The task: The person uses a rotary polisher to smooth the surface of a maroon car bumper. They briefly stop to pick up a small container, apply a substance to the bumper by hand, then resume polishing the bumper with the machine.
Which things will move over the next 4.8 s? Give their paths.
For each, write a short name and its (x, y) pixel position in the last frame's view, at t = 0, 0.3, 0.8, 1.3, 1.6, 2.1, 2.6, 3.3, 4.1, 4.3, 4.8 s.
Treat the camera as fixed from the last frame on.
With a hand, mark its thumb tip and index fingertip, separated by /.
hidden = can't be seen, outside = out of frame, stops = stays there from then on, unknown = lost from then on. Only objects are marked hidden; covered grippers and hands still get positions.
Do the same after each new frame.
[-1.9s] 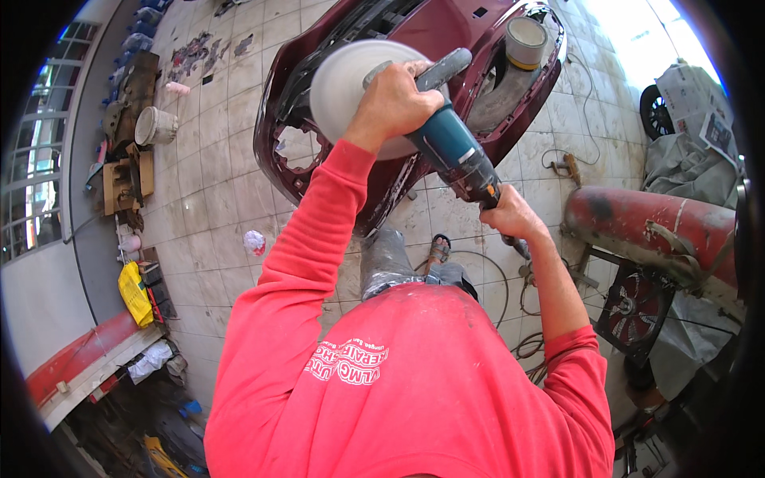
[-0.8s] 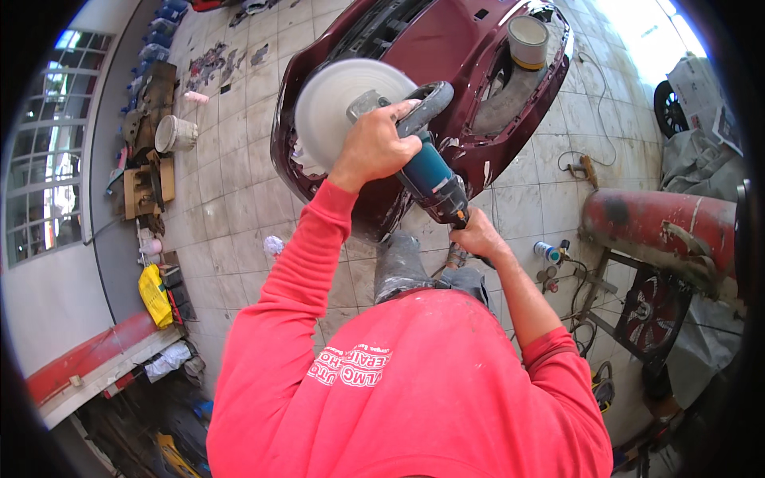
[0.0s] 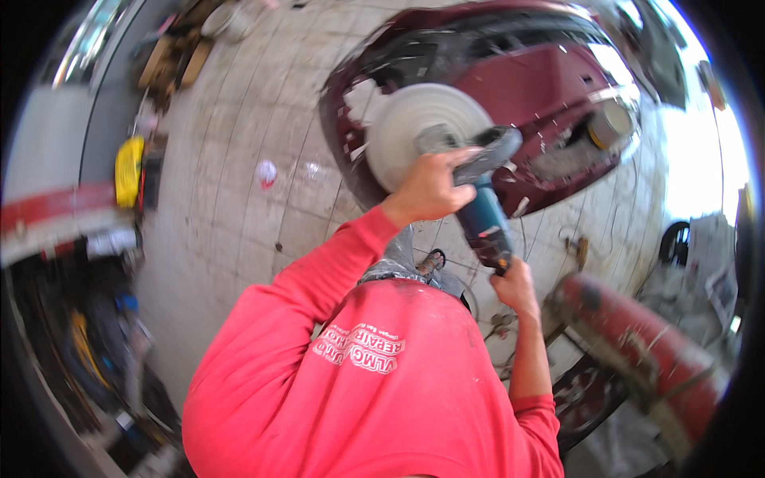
teal rotary polisher with white pad: (464, 177) (466, 199) (379, 234) (429, 214) (402, 220) (357, 230) (356, 226) (470, 169) (435, 189) (481, 159) (404, 206)
left hand: (465, 188)/(474, 150) (455, 199)/(459, 164) (353, 226)/(356, 208) (398, 209)/(397, 185) (375, 200)/(370, 190) (324, 213)/(324, 207) (321, 213)/(320, 206) (476, 139)/(468, 120) (436, 176)/(434, 155) (509, 147)/(507, 125) (420, 208)/(421, 176)
right hand: (496, 277)/(498, 265) (546, 282)/(546, 264) (473, 266)/(454, 217) (538, 269)/(524, 209) (501, 270)/(488, 214) (426, 258)/(414, 214) (425, 253)/(410, 211) (525, 270)/(542, 220) (482, 289)/(488, 260) (486, 270)/(490, 260) (441, 291)/(445, 277)

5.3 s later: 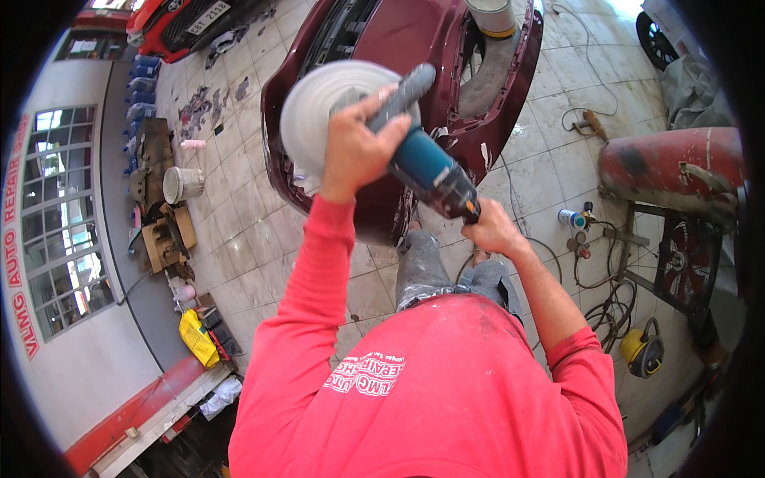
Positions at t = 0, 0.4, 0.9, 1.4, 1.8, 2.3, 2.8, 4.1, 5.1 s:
teal rotary polisher with white pad: (394, 143) (400, 145) (392, 234) (386, 185) (400, 238) (396, 265) (392, 198) (419, 123) (385, 226)
left hand: (404, 119)/(393, 91) (404, 128)/(393, 102) (402, 247)/(389, 210) (394, 213)/(383, 175) (405, 266)/(389, 238) (397, 280)/(380, 261) (427, 224)/(422, 184) (481, 119)/(481, 98) (425, 269)/(441, 248)
right hand: (469, 228)/(468, 215) (479, 227)/(479, 215) (471, 280)/(468, 267) (479, 242)/(474, 228) (490, 256)/(484, 242) (490, 269)/(487, 254) (464, 262)/(458, 249) (387, 242)/(384, 229) (379, 310)/(379, 305)

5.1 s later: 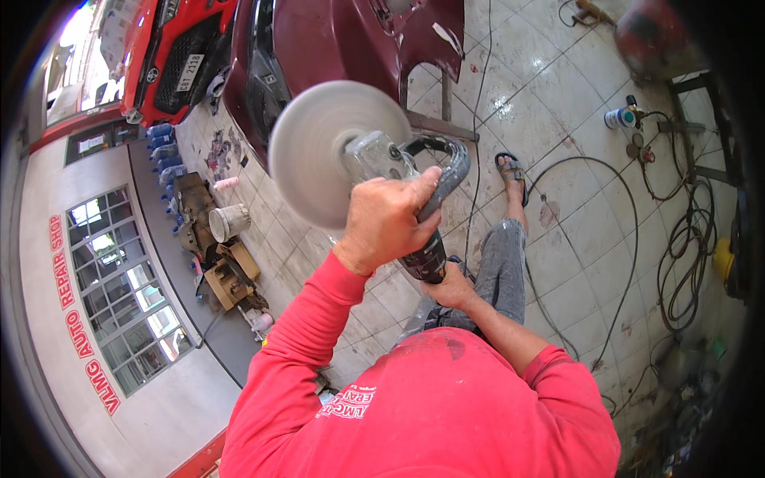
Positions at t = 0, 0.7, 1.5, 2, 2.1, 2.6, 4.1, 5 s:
teal rotary polisher with white pad: (382, 177) (379, 121) (422, 233) (401, 185) (397, 159) (359, 76) (428, 109) (444, 98)
left hand: (431, 206)/(439, 170) (425, 144)/(441, 102) (458, 272)/(465, 242) (444, 232)/(454, 190) (443, 204)/(454, 158) (375, 62)/(389, 26) (467, 137)/(491, 89) (485, 128)/(509, 78)
right hand: (422, 283)/(422, 278) (425, 239)/(424, 232) (448, 297)/(446, 286) (435, 282)/(433, 273) (433, 269)/(432, 262) (416, 202)/(417, 196) (472, 252)/(473, 242) (476, 251)/(475, 240)

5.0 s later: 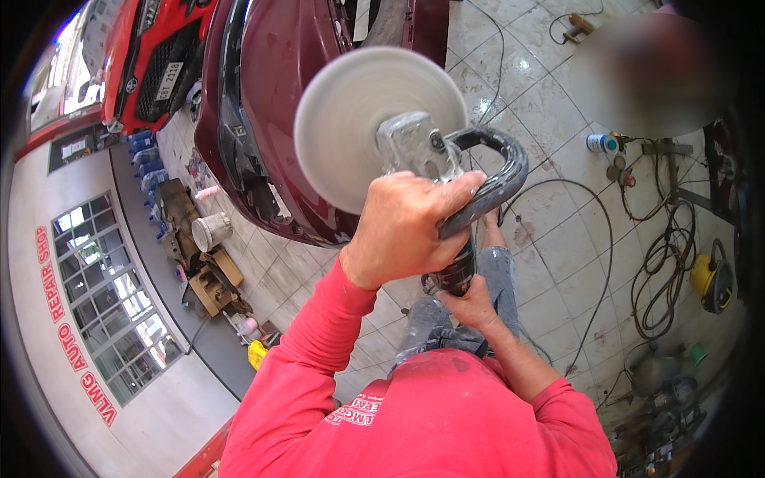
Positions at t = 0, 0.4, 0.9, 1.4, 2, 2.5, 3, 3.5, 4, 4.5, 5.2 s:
teal rotary polisher with white pad: (416, 161) (368, 186) (385, 165) (392, 149) (328, 166) (370, 248) (383, 278) (388, 275) (375, 246) (379, 294) (359, 297)
left hand: (448, 225)/(479, 177) (394, 242)/(414, 193) (417, 224)/(441, 168) (422, 212)/(446, 152) (353, 224)/(380, 173) (400, 307)/(414, 279) (414, 322)/(422, 298) (411, 321)/(415, 299) (391, 314)/(371, 290) (376, 309)/(374, 308) (363, 302)/(355, 303)
right hand: (442, 294)/(442, 284) (428, 296)/(427, 282) (440, 295)/(436, 280) (450, 284)/(448, 267) (376, 288)/(376, 277) (390, 319)/(391, 309) (407, 329)/(406, 316) (416, 320)/(419, 309) (456, 286)/(452, 268) (461, 286)/(452, 271) (442, 231)/(433, 217)

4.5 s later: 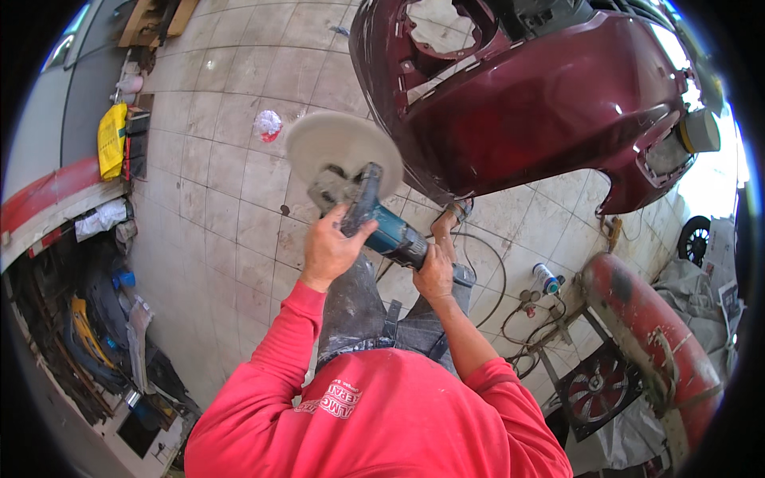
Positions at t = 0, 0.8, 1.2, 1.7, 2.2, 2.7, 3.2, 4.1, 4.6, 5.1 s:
teal rotary polisher with white pad: (356, 197) (339, 180) (360, 162) (369, 193) (384, 200) (383, 199) (366, 170) (402, 196) (388, 213) (408, 232)
left hand: (375, 222)/(360, 214) (336, 190)/(326, 181) (351, 196)/(353, 195) (367, 211)/(368, 210) (378, 225)/(383, 224) (379, 226)/(382, 224) (366, 190)/(368, 187) (400, 188)/(416, 180) (380, 218)/(390, 216) (403, 226)/(427, 231)
right hand: (415, 263)/(426, 246) (461, 214)/(450, 190) (461, 232)/(447, 173) (476, 208)/(439, 175) (453, 175)/(437, 165) (453, 178)/(436, 165) (454, 178)/(440, 159) (445, 174)/(430, 158) (447, 174)/(432, 156) (443, 173)/(423, 157)

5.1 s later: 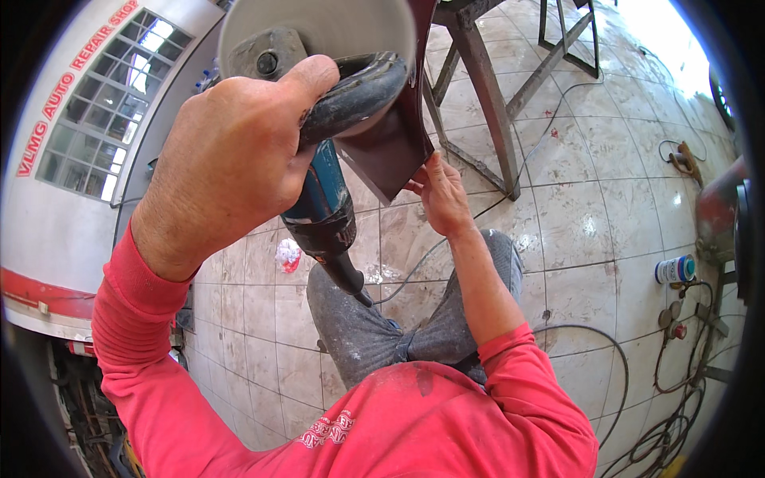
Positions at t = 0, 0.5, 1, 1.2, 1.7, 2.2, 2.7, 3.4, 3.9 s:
teal rotary polisher with white pad: (311, 125) (339, 133) (319, 192) (325, 183) (325, 157) (347, 220) (367, 223) (371, 221) (359, 218)
left hand: (301, 125)/(324, 85) (333, 182)/(355, 149) (329, 246)/(335, 234) (333, 241)/(339, 227) (331, 223)/(333, 192) (377, 281)/(376, 269) (406, 300)/(411, 281) (412, 289)/(415, 273) (399, 289)/(399, 264)
right hand: (435, 151)/(403, 151) (435, 152)/(404, 153) (436, 152)/(405, 153) (436, 150)/(402, 151) (441, 154)/(409, 162) (444, 146)/(415, 154) (422, 156)/(402, 155) (429, 157)/(411, 165) (448, 153)/(416, 155)

